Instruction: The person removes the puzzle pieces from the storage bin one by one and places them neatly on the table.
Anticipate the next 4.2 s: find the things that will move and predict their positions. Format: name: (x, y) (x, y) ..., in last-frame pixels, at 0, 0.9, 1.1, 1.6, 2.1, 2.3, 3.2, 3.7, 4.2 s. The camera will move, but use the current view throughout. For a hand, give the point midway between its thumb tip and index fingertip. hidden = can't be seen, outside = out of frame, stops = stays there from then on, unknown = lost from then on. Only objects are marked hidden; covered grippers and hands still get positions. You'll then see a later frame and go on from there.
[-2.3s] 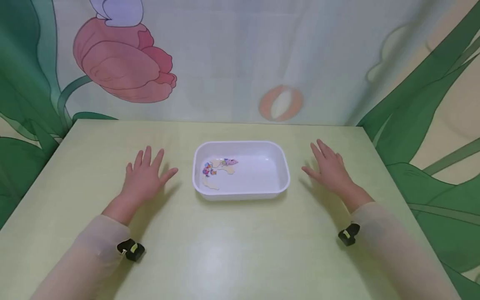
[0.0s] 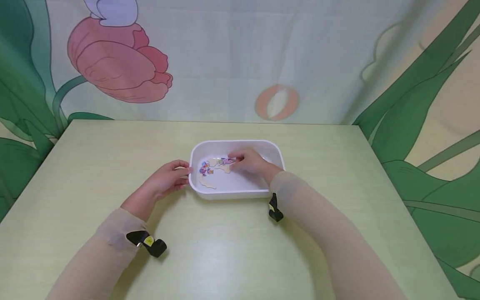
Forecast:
pink and purple puzzle piece: (227, 161) (226, 162) (225, 161) (232, 155) (249, 153) (256, 153) (281, 152) (290, 154) (293, 158)
right hand: (230, 161) (230, 165) (230, 163) (237, 158) (253, 156) (260, 156) (282, 155) (289, 156) (292, 159)

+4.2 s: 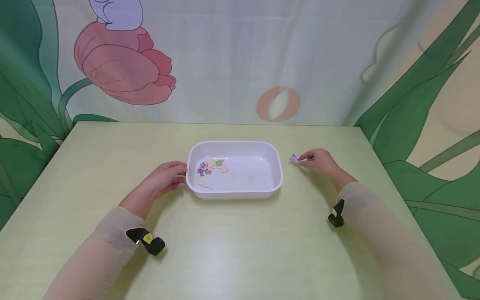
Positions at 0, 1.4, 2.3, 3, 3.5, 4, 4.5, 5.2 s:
yellow puzzle piece with a thin tail: (223, 168) (223, 168) (223, 168) (223, 168) (223, 169) (221, 166) (222, 162) (242, 154)
right hand: (294, 160) (277, 146) (248, 146) (226, 159) (225, 169) (227, 164) (229, 159) (248, 151)

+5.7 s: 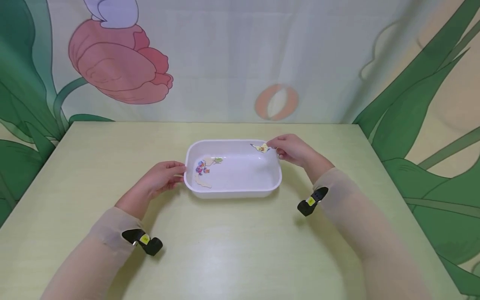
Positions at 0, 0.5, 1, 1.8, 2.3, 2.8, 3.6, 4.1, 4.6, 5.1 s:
yellow puzzle piece with a thin tail: (262, 148) (279, 151) (291, 154) (308, 159) (307, 161) stops
right hand: (265, 146) (280, 150) (292, 152) (309, 158) (310, 160) (303, 151) (249, 145) (222, 151) (221, 160) (221, 167)

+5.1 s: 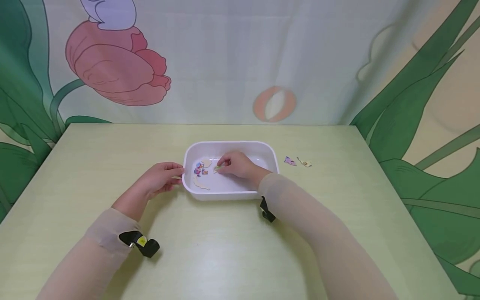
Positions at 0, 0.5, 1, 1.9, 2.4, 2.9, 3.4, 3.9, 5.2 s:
small green puzzle piece: (217, 167) (220, 157) (235, 161) (271, 157) (287, 159) (301, 159) (318, 162) stops
right hand: (220, 167) (221, 159) (235, 161) (268, 159) (284, 159) (297, 159) (311, 162) (312, 162) (250, 153)

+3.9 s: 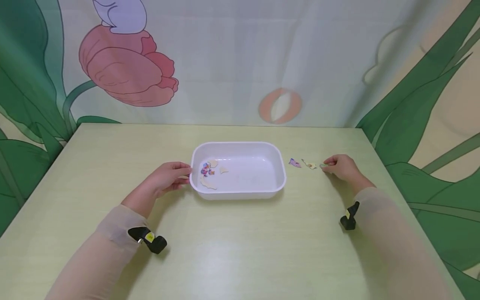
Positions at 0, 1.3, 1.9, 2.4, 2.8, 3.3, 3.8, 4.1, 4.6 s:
small blue and purple puzzle piece: (223, 170) (223, 170) (223, 170) (224, 174) (226, 171) (228, 171) (228, 172) (227, 165) (248, 163)
right hand: (317, 165) (255, 154) (224, 168) (225, 173) (227, 168) (230, 170) (230, 171) (230, 166) (249, 165)

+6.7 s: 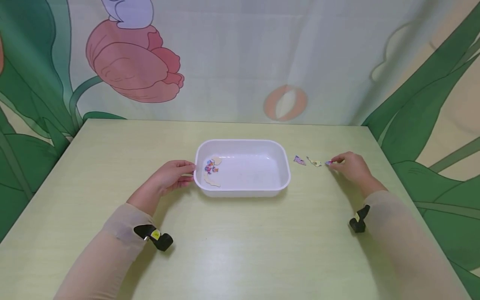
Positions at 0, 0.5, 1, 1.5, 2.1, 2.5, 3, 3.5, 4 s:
small blue and purple puzzle piece: (329, 163) (337, 164) stops
right hand: (323, 163) (330, 164) (331, 164) (331, 157) (289, 147) (268, 150) (245, 153) (226, 155) (223, 162)

